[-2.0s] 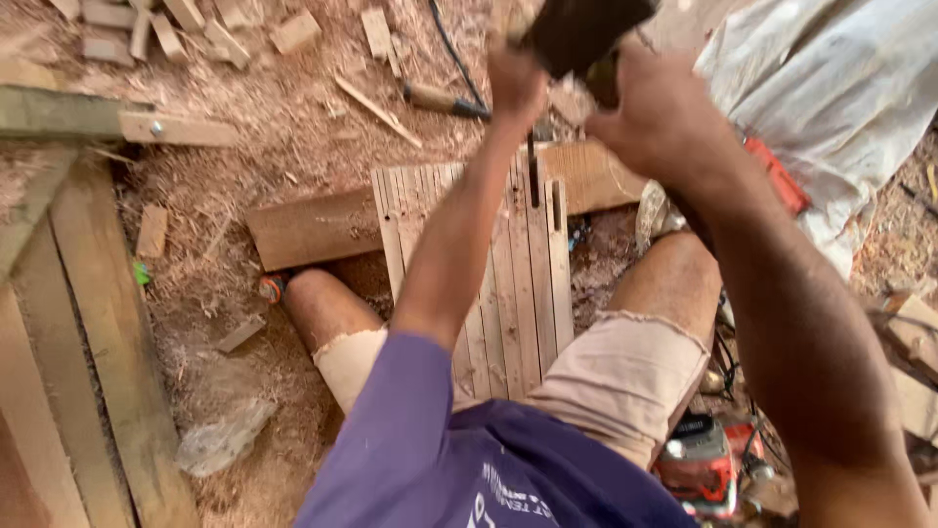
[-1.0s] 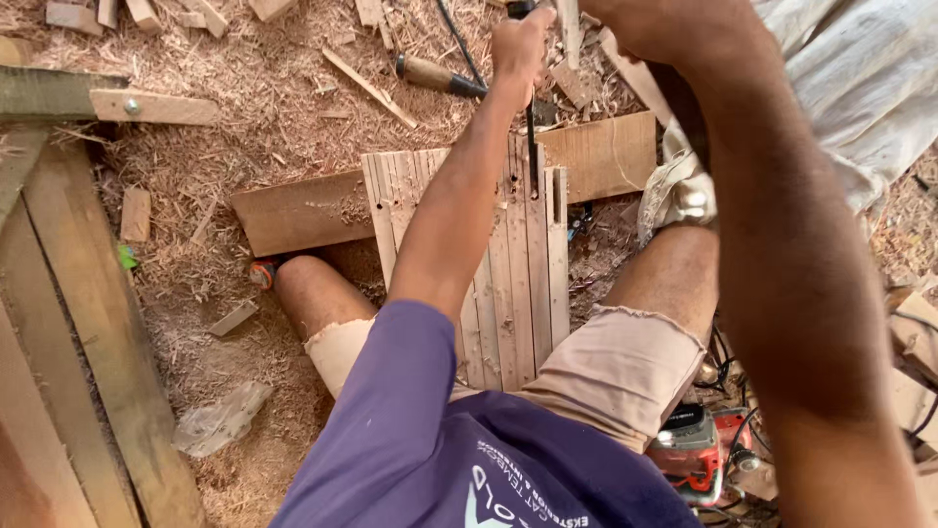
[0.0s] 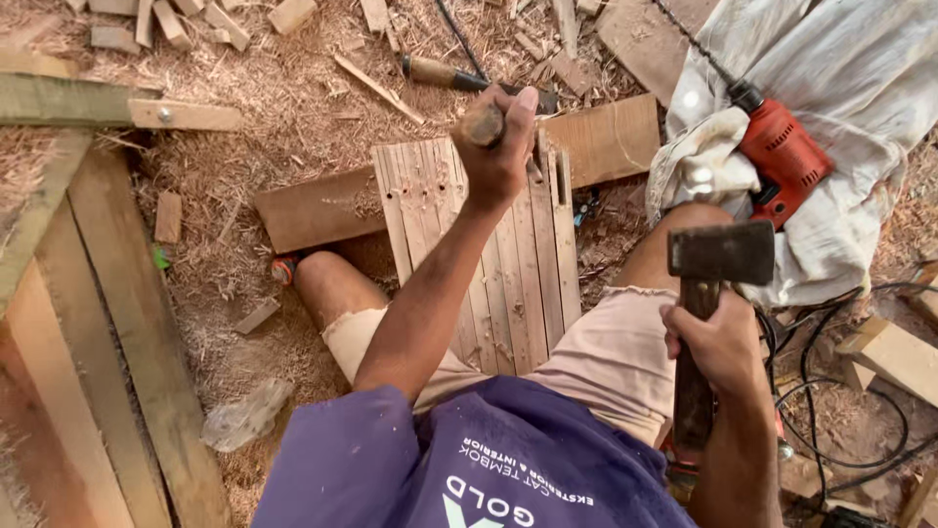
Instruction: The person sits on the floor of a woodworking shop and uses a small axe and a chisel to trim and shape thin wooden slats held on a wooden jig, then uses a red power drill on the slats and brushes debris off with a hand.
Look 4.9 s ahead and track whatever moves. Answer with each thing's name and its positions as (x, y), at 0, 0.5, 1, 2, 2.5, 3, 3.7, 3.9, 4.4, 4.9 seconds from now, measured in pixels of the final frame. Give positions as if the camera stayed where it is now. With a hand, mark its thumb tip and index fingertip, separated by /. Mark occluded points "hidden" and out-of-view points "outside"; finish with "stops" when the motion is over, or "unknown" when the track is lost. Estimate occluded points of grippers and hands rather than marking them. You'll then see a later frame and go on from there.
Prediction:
small axe with dark wooden handle: (703, 301) (781, 247) (681, 142) (729, 158) (642, 226) (708, 300) (653, 315) (670, 302) (648, 295) (643, 288)
narrow chisel with round wooden handle: (503, 139) (550, 136) (551, 142) (548, 152) (534, 106) (554, 202) (541, 176) (564, 228) (524, 163) (519, 109)
left hand: (528, 94)/(523, 128) (584, 103)/(577, 132) (584, 112)/(584, 109) (594, 130)/(573, 153) (567, 37)/(561, 59) (587, 193)/(566, 213) (574, 143)/(568, 166) (593, 259)/(586, 272) (568, 139)/(551, 167) (553, 76)/(540, 105)
right hand: (665, 313)/(674, 322) (712, 253)/(726, 265) (656, 174)/(688, 137) (666, 204)/(697, 171) (619, 259)/(642, 237) (670, 316)/(679, 317) (623, 315)/(629, 333) (638, 315)/(642, 332) (625, 307)/(633, 316) (624, 301)/(630, 310)

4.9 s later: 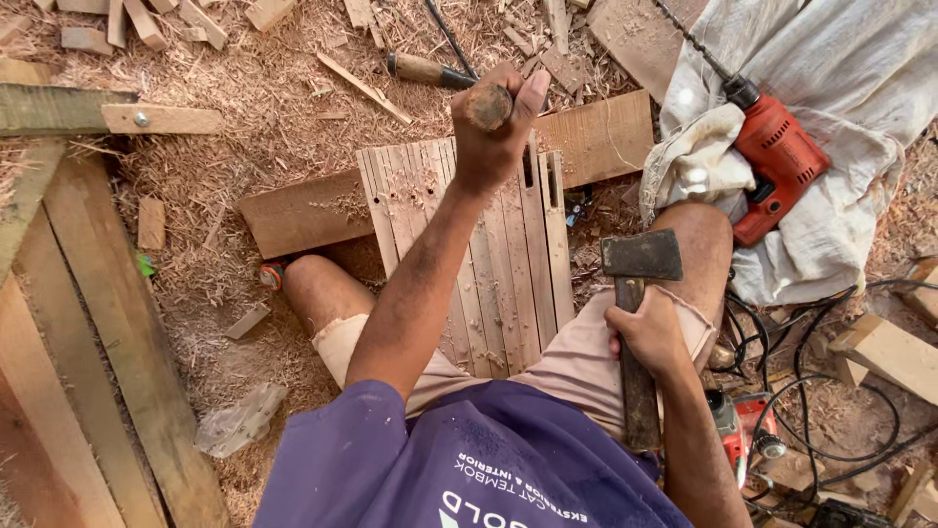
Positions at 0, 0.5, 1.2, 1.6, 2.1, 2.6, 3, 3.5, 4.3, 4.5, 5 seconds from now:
small axe with dark wooden handle: (632, 299) (761, 235) (620, 41) (685, 13) (687, 65) (659, 99) (543, 92) (524, 90) (579, 331) (602, 336) (672, 290)
narrow chisel with round wooden handle: (498, 120) (532, 129) (515, 90) (516, 73) (512, 94) (514, 120) (514, 141) (510, 137) (459, 144) (473, 146) (511, 137)
left hand: (533, 85)/(520, 115) (569, 103)/(566, 115) (552, 2)/(553, 27) outside outside/(541, 30) outside/(533, 33) (539, 66)/(539, 83) (542, 71)/(544, 86) (486, 103)/(487, 131) (490, 107)/(494, 127) (546, 99)/(544, 121)
right hand: (612, 312)/(618, 323) (690, 245)/(692, 265) (584, 16)/outside (629, 35)/(646, 24) (619, 42)/(638, 53) (628, 130)/(656, 72) (562, 132)/(573, 100) (546, 121)/(554, 92) (562, 352)/(572, 363) (580, 352)/(590, 359) (634, 307)/(645, 309)

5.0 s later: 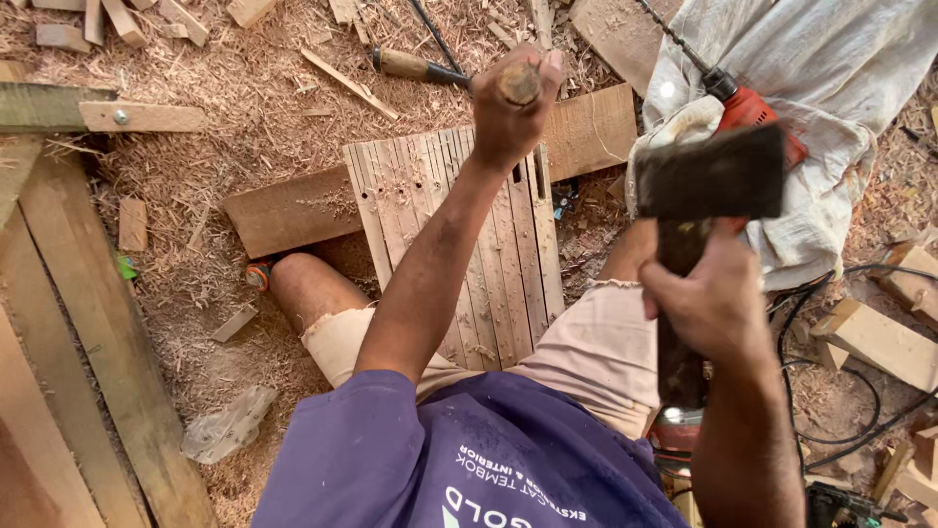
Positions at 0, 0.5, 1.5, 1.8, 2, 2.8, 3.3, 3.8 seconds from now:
small axe with dark wooden handle: (689, 242) (584, 129) (554, 48) (602, 47) (547, 31) (653, 48) (643, 56) (640, 89)
narrow chisel with round wooden handle: (517, 100) (515, 118) (510, 100) (510, 81) (520, 99) (493, 77) (496, 64) (485, 55)
left hand: (553, 58)/(550, 83) (558, 74)/(557, 90) (540, 5)/(542, 26) (542, 6)/(541, 33) (545, 33)/(545, 56) (518, 7)/(522, 30) outside/(520, 1) outside
right hand: (650, 262)/(661, 263) (578, 159)/(602, 119) (562, 86)/(575, 45) (557, 8)/outside (562, 72)/(572, 45) (600, 35)/(621, 17) (622, 93)/(635, 76) (616, 139)/(625, 119)

